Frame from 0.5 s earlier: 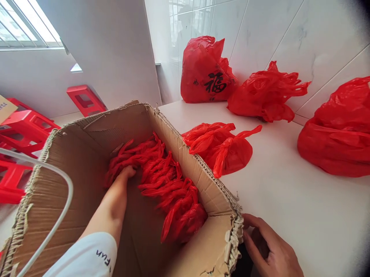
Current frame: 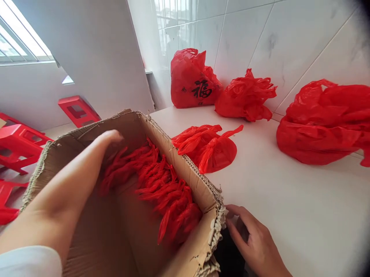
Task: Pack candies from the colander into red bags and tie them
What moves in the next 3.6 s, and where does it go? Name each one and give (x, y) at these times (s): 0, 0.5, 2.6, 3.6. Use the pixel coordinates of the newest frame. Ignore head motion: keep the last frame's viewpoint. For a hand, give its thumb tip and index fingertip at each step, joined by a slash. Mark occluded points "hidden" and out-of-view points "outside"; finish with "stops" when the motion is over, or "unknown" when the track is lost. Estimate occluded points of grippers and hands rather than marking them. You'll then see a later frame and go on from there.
small red plastic bag of candies: (219, 152) (219, 153) hidden (131, 191)
left hand: (130, 136)/(126, 136) (225, 150)/(214, 146) unknown
right hand: (229, 221)/(226, 209) (234, 224)/(227, 216) (231, 221)/(227, 218) (233, 219)/(228, 219)

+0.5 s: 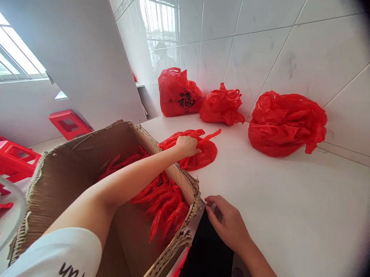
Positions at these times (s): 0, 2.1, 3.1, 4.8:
small red plastic bag of candies: (199, 152) hidden (122, 187) hidden
small red plastic bag of candies: (186, 146) (186, 146) (186, 146) (118, 195)

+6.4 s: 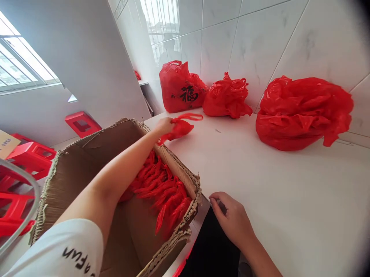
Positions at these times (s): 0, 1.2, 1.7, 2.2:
small red plastic bag of candies: (179, 129) hidden (133, 189) (136, 184)

